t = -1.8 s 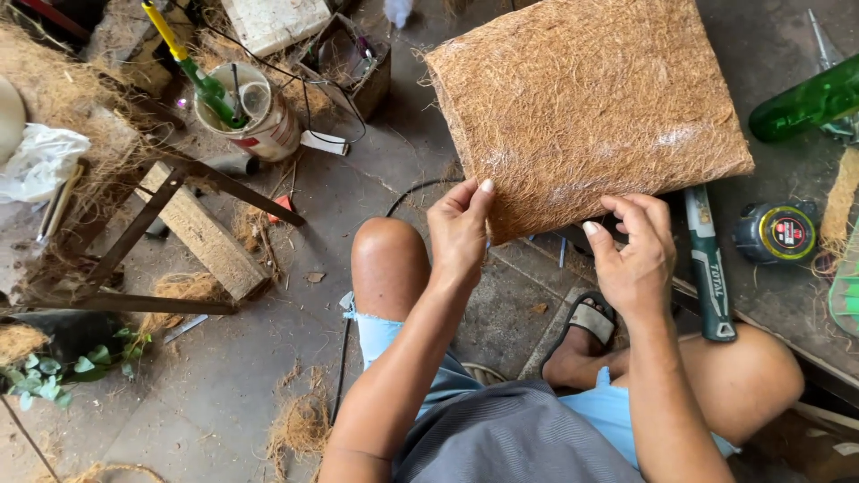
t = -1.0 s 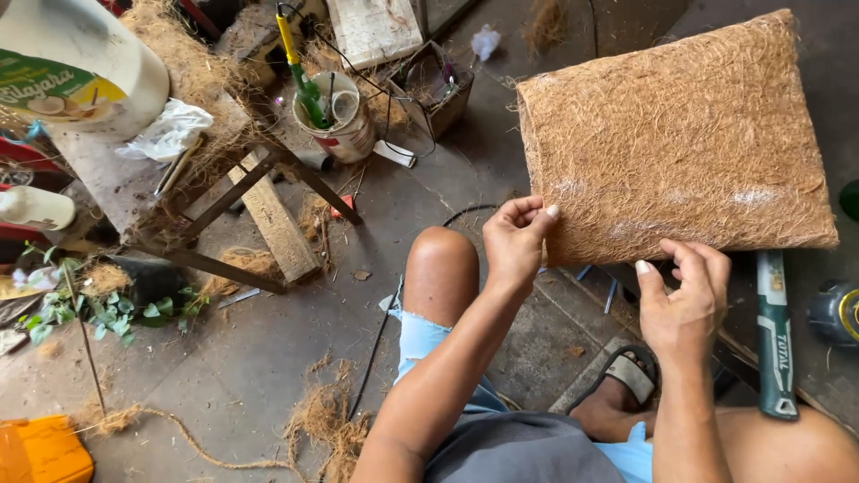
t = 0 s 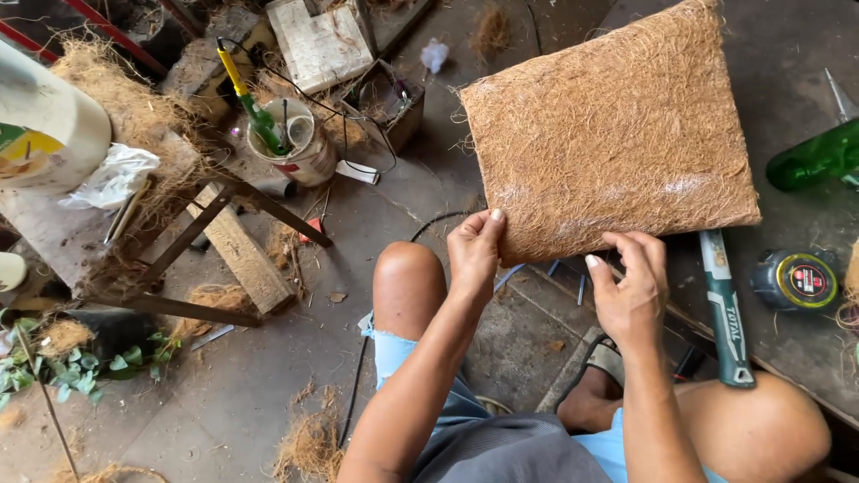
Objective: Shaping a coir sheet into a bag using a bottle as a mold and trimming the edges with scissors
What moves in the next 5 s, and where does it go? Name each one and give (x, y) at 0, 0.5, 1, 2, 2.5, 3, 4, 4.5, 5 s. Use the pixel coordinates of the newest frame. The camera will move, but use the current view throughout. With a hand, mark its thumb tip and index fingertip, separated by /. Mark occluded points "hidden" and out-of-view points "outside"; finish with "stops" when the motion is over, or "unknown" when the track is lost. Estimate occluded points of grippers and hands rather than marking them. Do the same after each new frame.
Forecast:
brown coir fiber bag: (611, 137) (615, 145) (619, 149) (605, 138) (601, 116) (605, 109) (592, 117) (599, 127) (599, 127)
teal-handled scissors: (842, 105) (842, 105) (842, 105) (842, 105) (842, 105) (842, 105) (842, 105) outside outside
left hand: (503, 215)/(504, 215) (505, 216)/(509, 216) (501, 205)/(505, 220) (489, 153)/(493, 156) (488, 124)/(490, 127) (489, 120)/(489, 120) (666, 197)/(654, 203) (683, 181)/(691, 188) (685, 187)/(687, 187)
right hand: (591, 257)/(606, 235) (613, 258)/(625, 243) (668, 277)/(673, 268) (728, 203)/(724, 182) (699, 196)/(688, 200) (718, 174)/(707, 187) outside outside (854, 335)/outside

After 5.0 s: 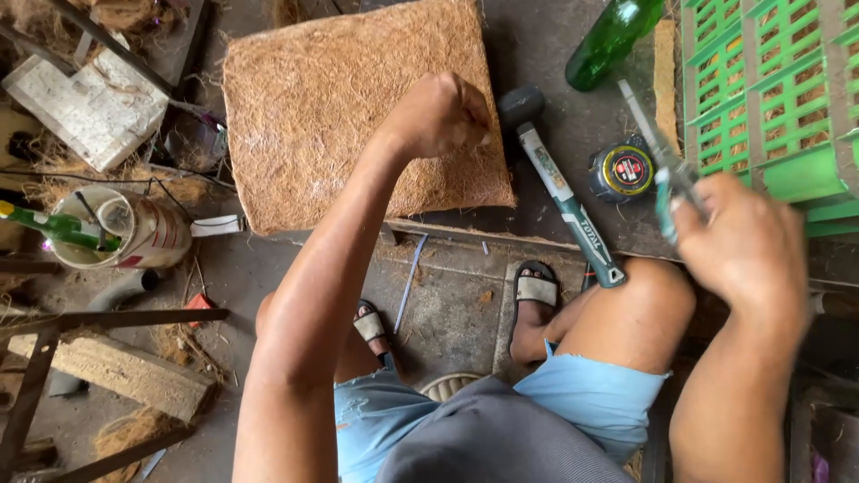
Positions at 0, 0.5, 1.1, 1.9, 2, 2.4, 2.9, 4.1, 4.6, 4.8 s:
brown coir fiber bag: (362, 115) (362, 115) (362, 115) (362, 115) (362, 115) (362, 115) (362, 115) (362, 115) (344, 141) (320, 147)
teal-handled scissors: (666, 164) (539, 208) (537, 207) (525, 182) (559, 177) (666, 148) (664, 150) (656, 173) stops
rubber mallet with green and white handle: (558, 185) (558, 185) (558, 185) (558, 185) (558, 185) (558, 185) (558, 185) (543, 203) (538, 210) (537, 211)
left hand: (486, 132)/(487, 131) (494, 134)/(492, 133) (498, 134)/(492, 136) (524, 75)/(528, 70) (561, 96)/(566, 72) (622, 233)/(638, 218) (505, 262)/(508, 227) (226, 241)/(230, 219) (268, 256)/(242, 206) (246, 289)/(227, 253)
right hand: (671, 203)/(695, 208) (559, 235)/(574, 217) (552, 235)/(565, 220) (547, 215)/(559, 196) (576, 207)/(587, 185) (665, 187)/(689, 173) (674, 181)/(687, 173) (561, 236)/(571, 189) (553, 242)/(566, 198) (552, 245)/(566, 201)

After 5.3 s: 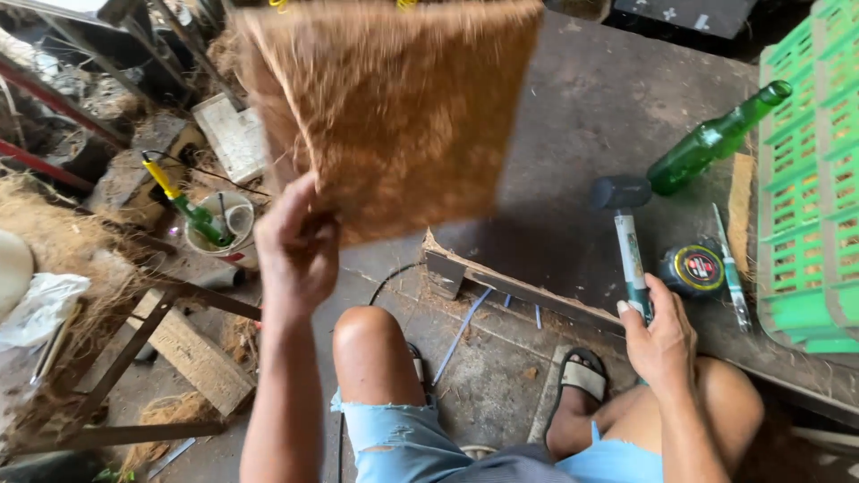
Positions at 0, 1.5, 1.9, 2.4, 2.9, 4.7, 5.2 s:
brown coir fiber bag: (396, 114) (464, 139) (591, 143) (586, 164) (579, 178) hidden (551, 188)
rubber mallet with green and white handle: (632, 263) (564, 248) (611, 244) (630, 255) (635, 237) (600, 208) hidden
left hand: (341, 222)/(349, 174) (447, 243)/(390, 187) (587, 175)/(612, 136) (556, 193)/(579, 159) (552, 191)/(570, 159) unknown
right hand: (625, 310)/(649, 279) (566, 289)/(568, 252) (585, 283)/(594, 241) (592, 282)/(599, 251) (596, 267)/(606, 224) (586, 213)/(585, 184) unknown

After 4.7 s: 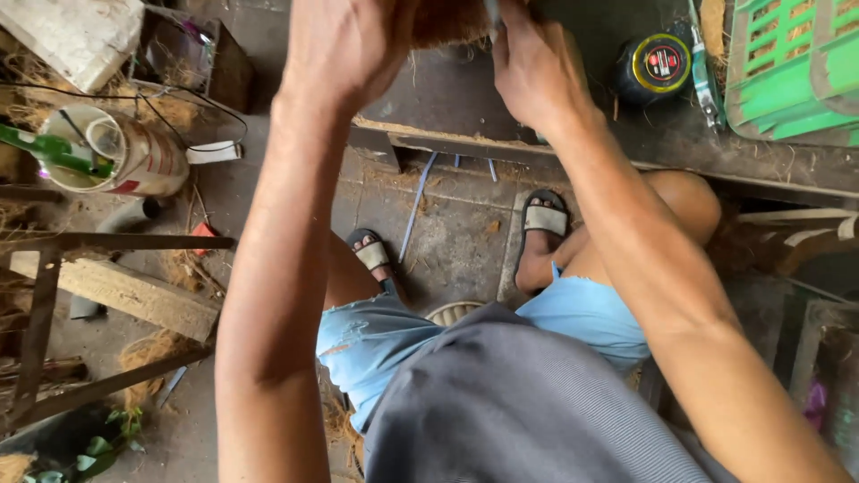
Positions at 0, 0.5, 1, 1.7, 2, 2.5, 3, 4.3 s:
brown coir fiber bag: hidden (437, 5) outside outside outside outside outside outside
rubber mallet with green and white handle: (493, 16) hidden hidden (490, 37) (511, 32) outside outside (612, 167)

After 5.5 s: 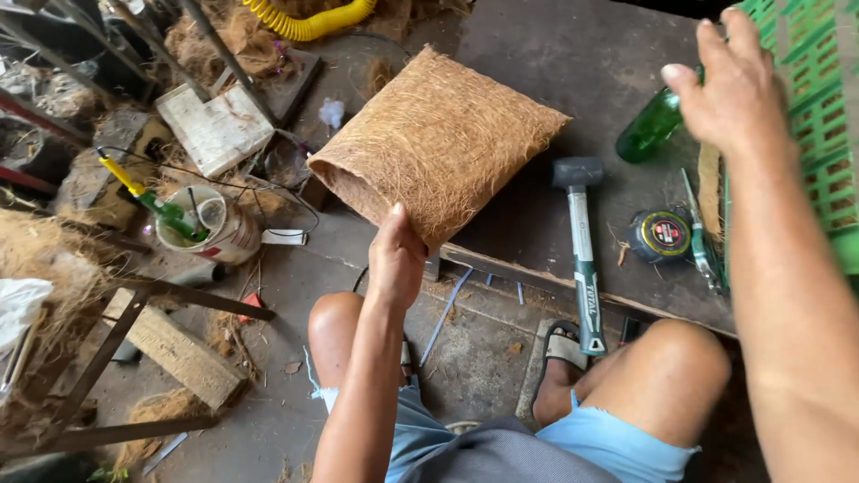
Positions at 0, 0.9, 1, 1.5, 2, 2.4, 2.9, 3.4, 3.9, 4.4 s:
brown coir fiber bag: (436, 145) (411, 163) (406, 164) (409, 168) (386, 177) (455, 150) (436, 108) (422, 147) (400, 143) (365, 116)
empty green glass bottle: (660, 121) (470, 191) (474, 194) (553, 155) (492, 169) (693, 116) (602, 55) (587, 161) (582, 182) (621, 105)
left hand: (393, 211)/(415, 205) (368, 214)/(385, 203) (363, 214)/(377, 206) (360, 216)/(369, 207) (354, 215)/(367, 203) (323, 195)/(355, 172) (328, 169)/(379, 159) (357, 189)/(364, 189) (413, 185)/(398, 202) (439, 222)/(438, 186)
right hand: (684, 74)/(717, 26) (512, 223)/(497, 232) (521, 218)/(500, 228) (547, 198)/(541, 196) (498, 220)/(536, 176) (621, 185)/(637, 163) (565, 121)/(580, 96) (587, 203)/(590, 198) (589, 224)/(592, 216) (636, 144)/(653, 123)

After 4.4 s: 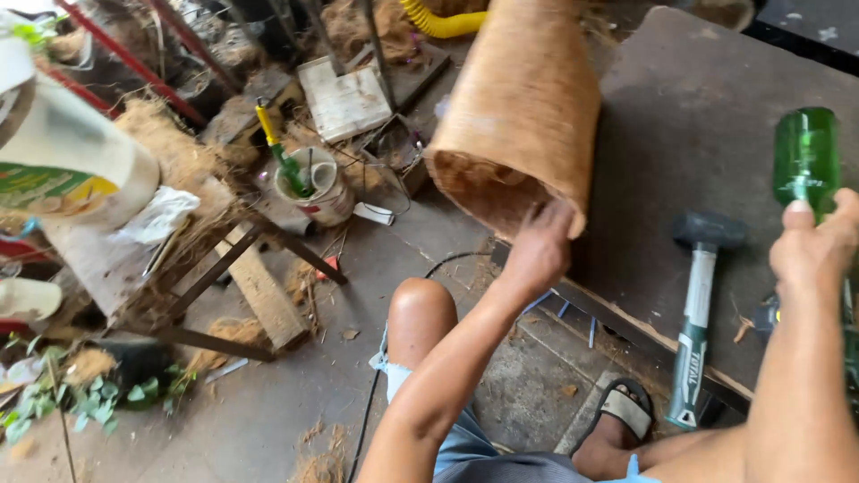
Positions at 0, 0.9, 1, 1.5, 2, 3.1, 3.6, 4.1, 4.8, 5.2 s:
brown coir fiber bag: (521, 114) (642, 157) (651, 163) (640, 198) (646, 199) (604, 187) (606, 209) (607, 233) (641, 206) (587, 158)
rubber mallet with green and white handle: (698, 311) (719, 331) (722, 333) (735, 346) (632, 301) (621, 294) (636, 289) (652, 284) (670, 318) (732, 346)
empty green glass bottle: (807, 168) (823, 248) stops
left hand: (558, 234)/(570, 199) (580, 225)/(568, 183) (562, 206)/(571, 159) (553, 208)/(580, 173) (555, 209)/(583, 174) (551, 214)/(555, 176) unknown
right hand: (797, 214)/(827, 196) (663, 240)/(695, 208) (656, 253)/(693, 224) (708, 404)/(745, 359) (622, 349)/(638, 306) (623, 223)/(622, 206) unknown

